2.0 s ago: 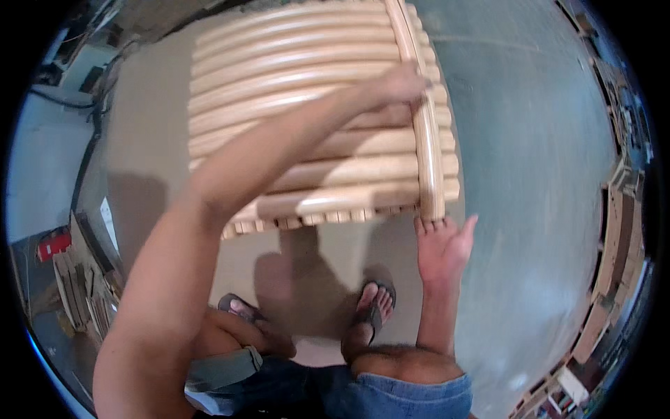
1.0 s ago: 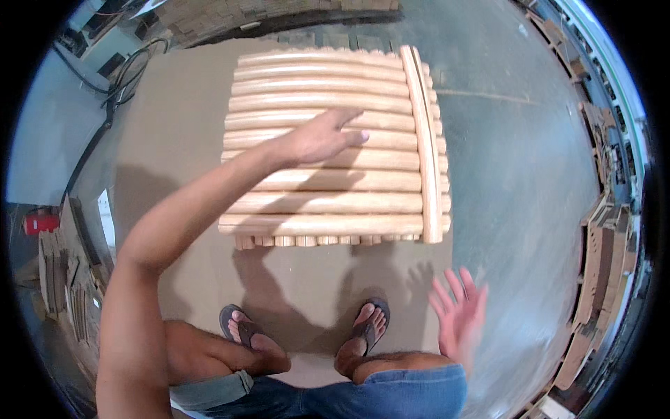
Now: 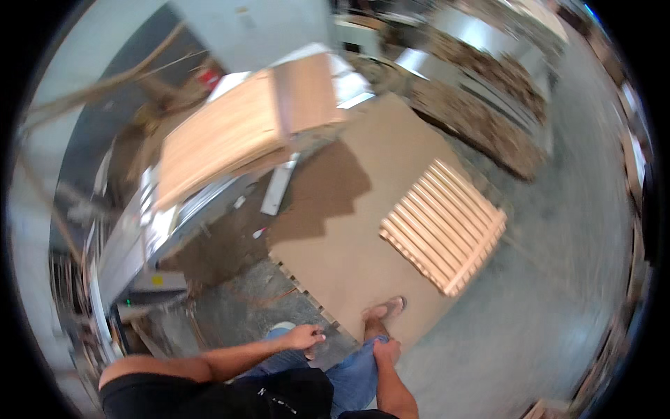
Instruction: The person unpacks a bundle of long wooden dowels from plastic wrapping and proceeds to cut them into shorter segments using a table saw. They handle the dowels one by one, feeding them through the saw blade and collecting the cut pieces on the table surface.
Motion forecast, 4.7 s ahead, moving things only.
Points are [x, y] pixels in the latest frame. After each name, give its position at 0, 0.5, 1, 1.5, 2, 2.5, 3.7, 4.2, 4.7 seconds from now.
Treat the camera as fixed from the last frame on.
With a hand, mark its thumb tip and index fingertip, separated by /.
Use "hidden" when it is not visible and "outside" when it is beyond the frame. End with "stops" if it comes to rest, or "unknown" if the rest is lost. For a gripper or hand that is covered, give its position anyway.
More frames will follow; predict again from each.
yellow air blow gun with orange hose: hidden [133, 388] [133, 388] [133, 388] [133, 388] [126, 380] [107, 294] [110, 316] [114, 335]
left hand: [324, 338]/[321, 334] [231, 348]/[232, 348] [247, 370]/[255, 374] [200, 371]/[207, 370] [143, 375]/[147, 378] [137, 375]/[138, 377] [178, 362]/[183, 362] [181, 365]/[188, 366] [182, 359]/[187, 356]
right hand: [377, 341]/[389, 340] [331, 333]/[350, 321] [264, 306]/[276, 307] [211, 293]/[218, 289] [178, 316]/[182, 315] [144, 343]/[146, 333] [114, 282]/[124, 280] [217, 346]/[227, 353] [126, 331]/[128, 322]

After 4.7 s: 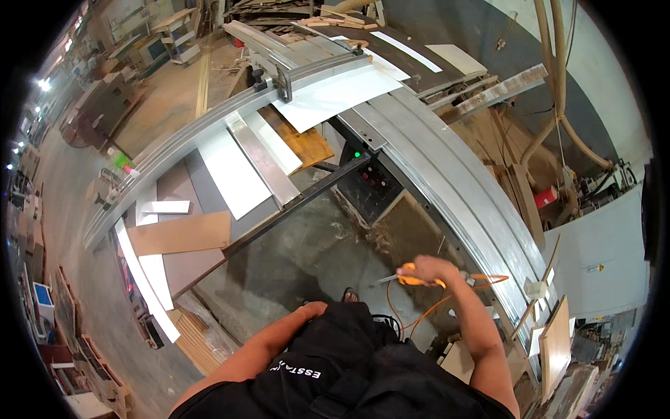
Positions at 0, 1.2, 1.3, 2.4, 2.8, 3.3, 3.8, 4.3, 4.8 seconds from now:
yellow air blow gun with orange hose: [410, 275] [409, 85] [404, 85] [438, 171] [365, 209] [300, 209] [255, 243] [274, 286] [273, 272]
left hand: [330, 316]/[329, 312] [300, 248]/[299, 253] [297, 255]/[298, 261] [308, 280]/[311, 286] [316, 293]/[313, 295] [320, 299]/[314, 292] [268, 238]/[262, 232] [274, 271]/[279, 302] [285, 268]/[275, 274]
right hand: [400, 274]/[424, 283] [408, 82]/[407, 93] [403, 82]/[403, 93] [430, 175]/[436, 184] [360, 214]/[376, 208] [302, 218]/[307, 202] [281, 215]/[273, 216] [351, 221]/[350, 219] [295, 266]/[285, 262]

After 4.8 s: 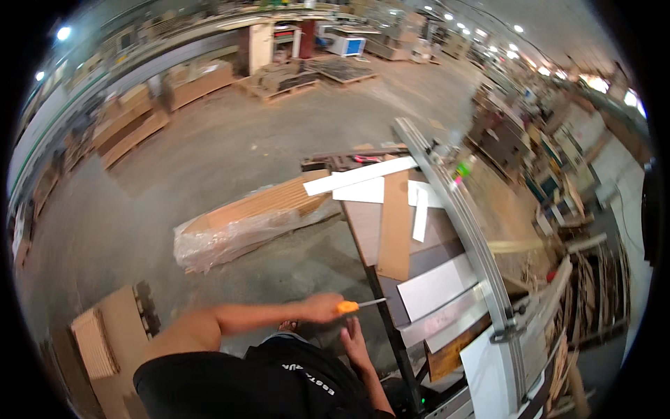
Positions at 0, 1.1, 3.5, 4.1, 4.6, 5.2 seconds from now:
yellow air blow gun with orange hose: [345, 307] hidden [360, 357] [335, 305] [418, 237] [418, 237]
right hand: [344, 327]/[348, 319] [543, 385]/[520, 378] [344, 342]/[356, 352] [326, 297]/[337, 312] [440, 222]/[452, 232] [280, 240]/[285, 247]

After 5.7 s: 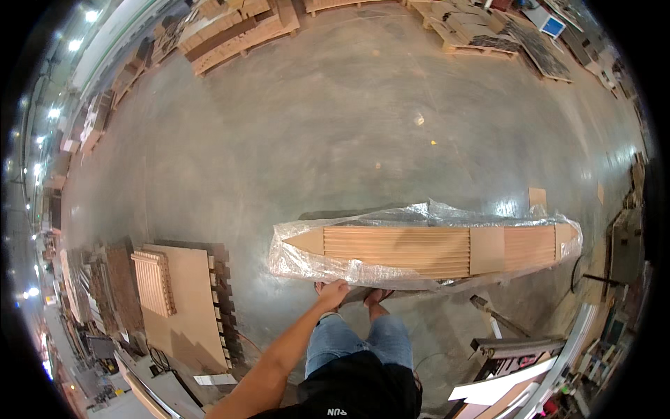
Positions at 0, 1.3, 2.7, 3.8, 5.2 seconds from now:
small brown cardboard sheet: [308, 241] [308, 241] [308, 241] [350, 229] [504, 293]
left hand: [350, 288]/[347, 285] [346, 239]/[340, 233] [360, 246]/[356, 239] [358, 236]/[359, 230] [350, 237]/[348, 229]
right hand: [405, 386]/[403, 392] [370, 333]/[381, 336] [375, 248]/[375, 232] [349, 262]/[352, 264] [478, 251]/[474, 255]

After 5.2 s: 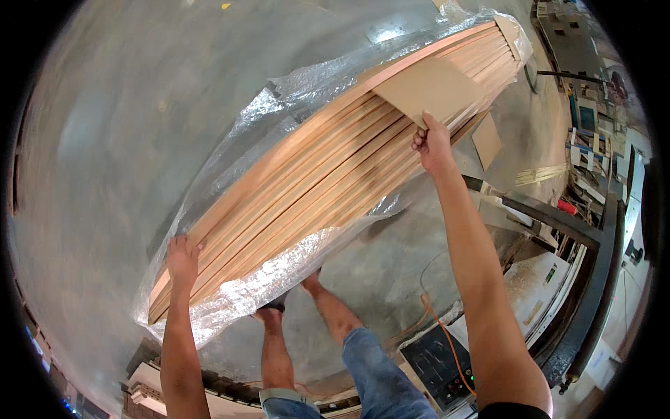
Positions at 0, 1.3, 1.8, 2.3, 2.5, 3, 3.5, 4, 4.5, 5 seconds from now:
long wooden dowel: hidden [237, 218] [229, 253] [338, 293] [354, 336] [424, 342] hidden [551, 368] [492, 406] [505, 396]
left hand: [198, 247]/[186, 236] [186, 282]/[177, 276] [156, 335]/[151, 329] [247, 416]/[235, 410] outside outside outside outside outside [542, 403]/[548, 399]
right hand: [426, 112]/[422, 121] [242, 214]/[238, 205] [255, 219]/[247, 216] [271, 379]/[269, 372] outside outside unknown

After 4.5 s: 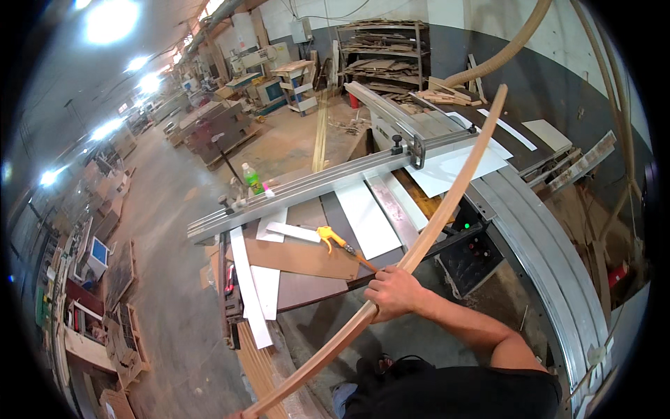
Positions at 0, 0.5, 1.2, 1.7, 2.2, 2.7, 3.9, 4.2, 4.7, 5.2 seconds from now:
long wooden dowel: [403, 270] [338, 298] [402, 248] [410, 217] [387, 216] [387, 216] [387, 216] [387, 216] [387, 216] [410, 212]
left hand: [250, 416]/[242, 415] [277, 309]/[277, 301] [268, 269]/[265, 261] [394, 213]/[389, 206] [403, 203]/[400, 200] [460, 201]/[457, 205] [392, 308]/[385, 319] [366, 330]/[360, 339] [385, 253]/[383, 263] [433, 183]/[428, 179]
right hand: [370, 316]/[378, 296] [420, 261]/[421, 255] [462, 206]/[464, 202] [440, 190]/[444, 189] [493, 225]/[495, 227] [510, 198]/[497, 197] [478, 281]/[479, 287] [463, 276]/[470, 279] [485, 230]/[487, 234] [481, 186]/[481, 183]

